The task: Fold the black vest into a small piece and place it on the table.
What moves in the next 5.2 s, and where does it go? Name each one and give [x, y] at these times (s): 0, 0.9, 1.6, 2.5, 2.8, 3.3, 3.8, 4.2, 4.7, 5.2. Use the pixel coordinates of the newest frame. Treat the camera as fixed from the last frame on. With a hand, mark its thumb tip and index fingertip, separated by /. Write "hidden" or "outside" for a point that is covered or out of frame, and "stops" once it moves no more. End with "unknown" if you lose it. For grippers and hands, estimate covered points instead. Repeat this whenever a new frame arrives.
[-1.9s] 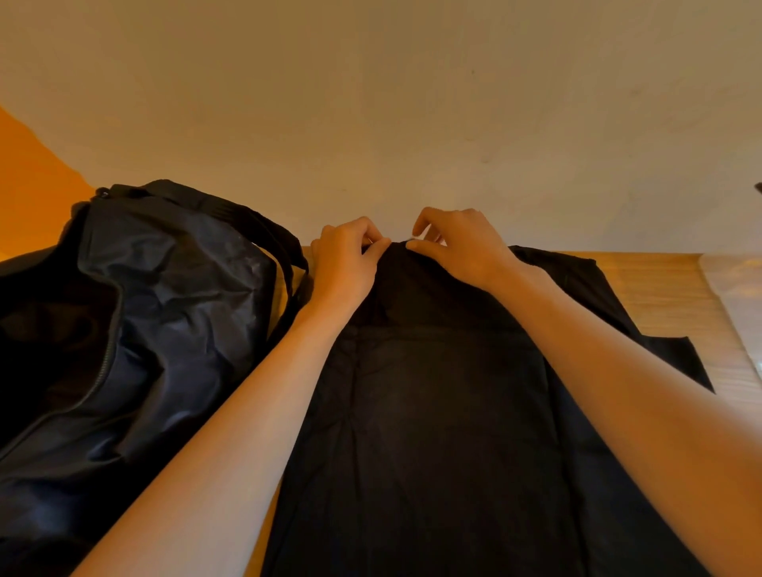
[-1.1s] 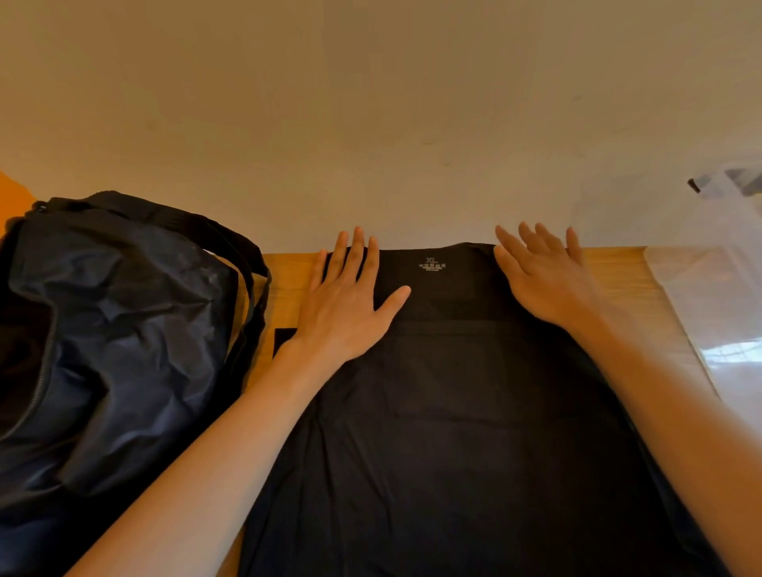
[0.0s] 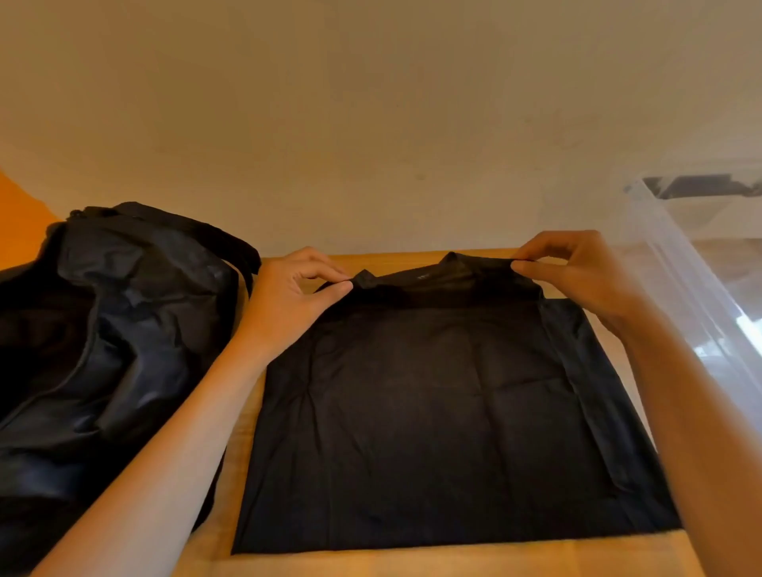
black vest: [438, 404] [447, 429] [442, 423] [442, 423] [442, 423] [442, 423] [441, 416] [449, 419] [438, 416] [438, 416]
left hand: [347, 285]/[351, 282] [334, 367]/[342, 356] [398, 352]/[376, 294] [400, 389]/[371, 323] [357, 410]/[324, 342] [351, 424]/[322, 356] [336, 372]/[341, 365] [406, 383]/[400, 340] [537, 405]/[528, 341] [539, 424]/[528, 355]
right hand: [515, 262]/[514, 261] [526, 343]/[523, 337] [462, 324]/[468, 279] [434, 371]/[446, 312] [505, 365]/[524, 314] [507, 387]/[528, 334] [535, 348]/[534, 325] [547, 346]/[545, 340] [534, 317]/[545, 282] [539, 315]/[558, 279]

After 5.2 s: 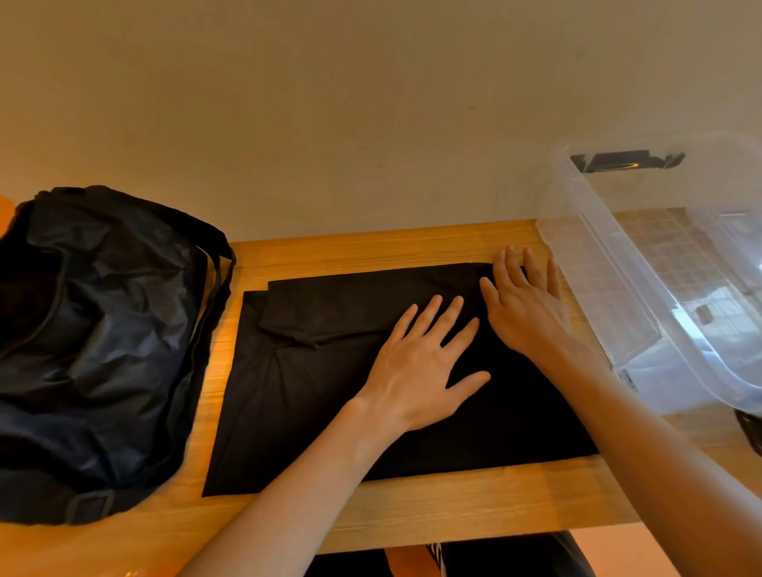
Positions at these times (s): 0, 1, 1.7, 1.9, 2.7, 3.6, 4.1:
black vest: [387, 369] [387, 369] [387, 369] [387, 369] [400, 380] [393, 348] [390, 325]
left hand: [483, 369]/[475, 313] [311, 495]/[318, 406] [284, 496]/[302, 421] [272, 495]/[281, 429] [238, 506]/[242, 481] [219, 369]/[221, 360] [243, 298]/[242, 298]
right hand: [486, 279]/[504, 248] [497, 443]/[475, 366] [521, 460]/[496, 396] [551, 464]/[528, 413] [595, 464]/[578, 440] [577, 334]/[571, 333] [542, 266]/[537, 270]

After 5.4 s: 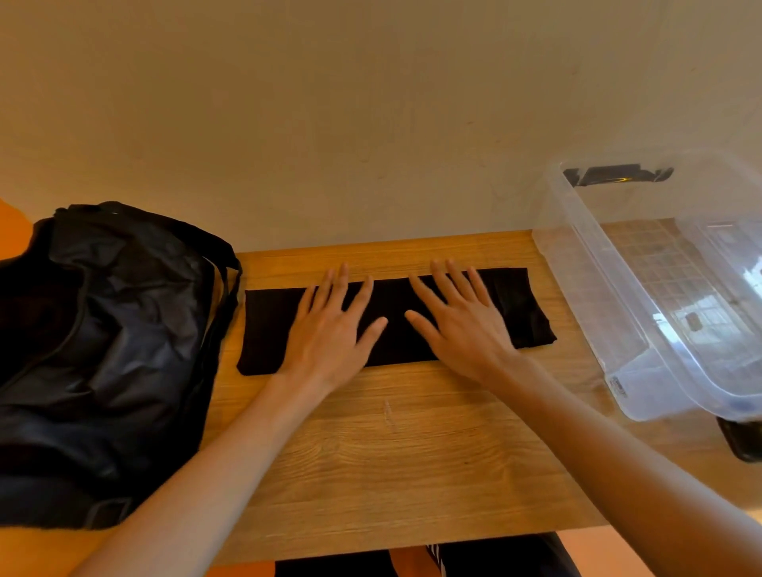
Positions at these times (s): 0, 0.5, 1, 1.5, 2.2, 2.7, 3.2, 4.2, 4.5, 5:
black vest: [393, 319] [393, 319] [390, 320] [403, 317] [407, 337] [406, 350] [404, 381] [408, 420] [407, 429] [403, 427]
left hand: [384, 313]/[368, 271] [356, 325]/[326, 278] [366, 336]/[324, 293] [378, 324]/[351, 274] [398, 370]/[384, 300] [420, 372]/[394, 309] [398, 418]/[409, 338] [376, 544]/[399, 530] [373, 559]/[394, 540] [382, 542]/[392, 504]
right hand: [409, 310]/[415, 270] [460, 302]/[473, 263] [446, 314]/[463, 268] [457, 347]/[484, 287] [437, 406]/[474, 342] [443, 424]/[449, 352] [377, 516]/[428, 418] [486, 540]/[474, 516] [486, 549]/[470, 525] [490, 521]/[467, 483]

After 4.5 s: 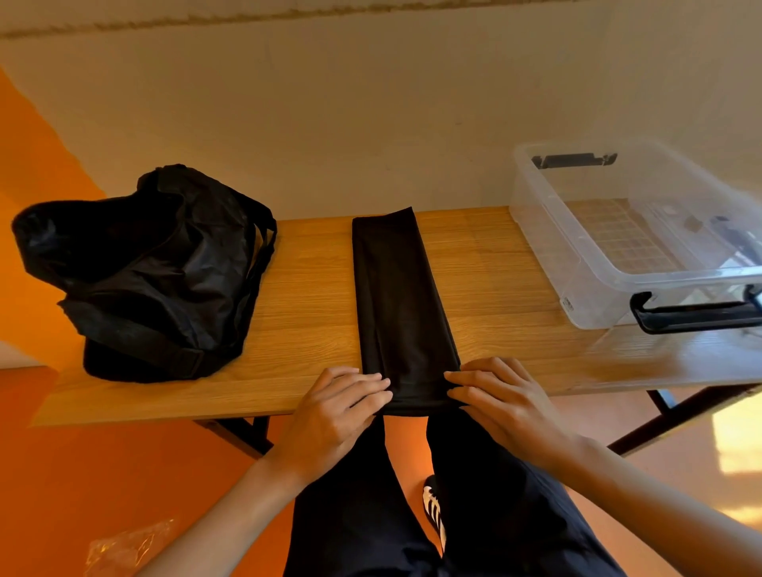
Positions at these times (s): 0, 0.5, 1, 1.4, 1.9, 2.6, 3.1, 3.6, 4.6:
black vest: [401, 313] [398, 301] [396, 293] [400, 320] [401, 323] [400, 327] [401, 329] [401, 329] [398, 293]
left hand: [375, 404]/[391, 393] [381, 377]/[390, 363] [377, 356]/[380, 346] [378, 423]/[383, 415] [379, 406]/[401, 390] [372, 405]/[393, 386] [377, 412]/[384, 407] [380, 406]/[380, 406] [363, 302]/[367, 309]
right hand: [458, 397]/[449, 389] [459, 364]/[445, 352] [453, 346]/[450, 337] [451, 412]/[447, 397] [453, 399]/[432, 381] [454, 390]/[436, 381] [457, 396]/[436, 382] [449, 395]/[432, 382] [430, 305]/[445, 326]

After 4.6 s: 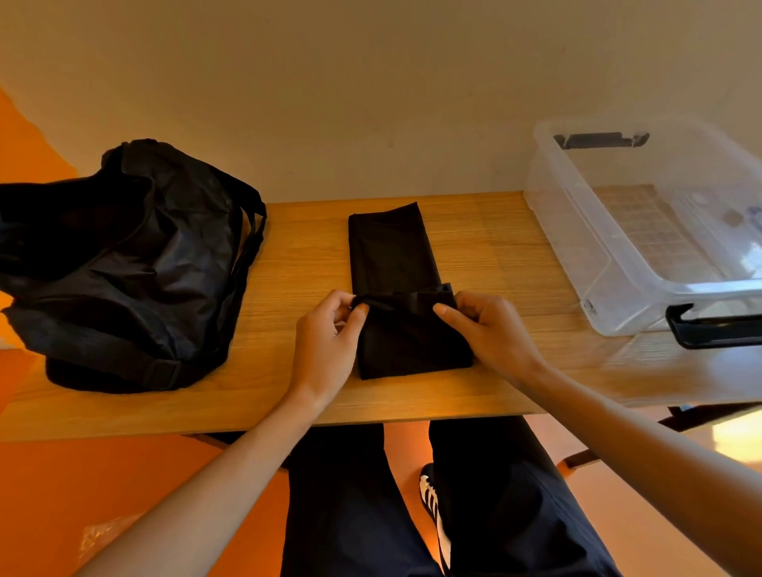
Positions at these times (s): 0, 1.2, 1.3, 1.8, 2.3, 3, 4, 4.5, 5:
left hand: [364, 304]/[368, 312] [370, 278]/[366, 281] [370, 278]/[367, 279] [365, 317]/[354, 312] [370, 342]/[363, 330] [381, 305]/[362, 262] [362, 206]/[356, 204] [370, 220]/[365, 208] [366, 222]/[363, 212]
right hand: [439, 309]/[455, 332] [425, 277]/[424, 275] [425, 276]/[424, 273] [443, 304]/[454, 287] [443, 326]/[453, 304] [430, 289]/[437, 254] [401, 206]/[407, 204] [406, 214]/[404, 209] [414, 224]/[414, 215]

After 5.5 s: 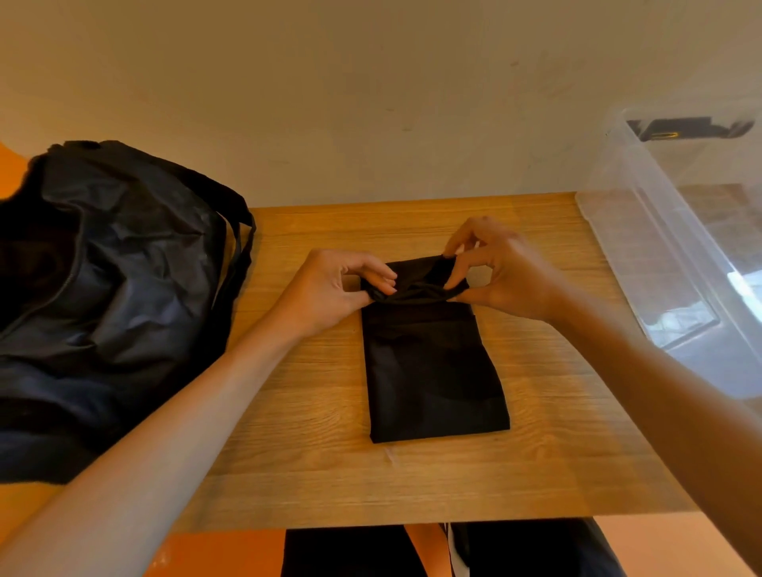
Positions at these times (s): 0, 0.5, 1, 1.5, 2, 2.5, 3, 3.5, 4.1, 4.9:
black vest: [426, 351] [428, 353] [430, 356] [431, 355] [431, 355] [428, 355] [423, 357] [430, 377] [432, 385] [433, 386]
left hand: [371, 296]/[392, 272] [363, 303]/[393, 282] [369, 314]/[391, 314] [391, 288]/[390, 250] [377, 336]/[374, 285] [381, 335]/[376, 318] [400, 396]/[368, 418] [395, 429]/[375, 454] [398, 446]/[382, 468] [391, 353]/[384, 313]
right hand: [448, 300]/[448, 286] [460, 297]/[447, 282] [461, 314]/[442, 307] [454, 265]/[433, 246] [465, 320]/[446, 278] [451, 322]/[447, 294] [468, 380]/[497, 402] [486, 417]/[514, 448] [493, 428]/[511, 452] [451, 339]/[457, 283]

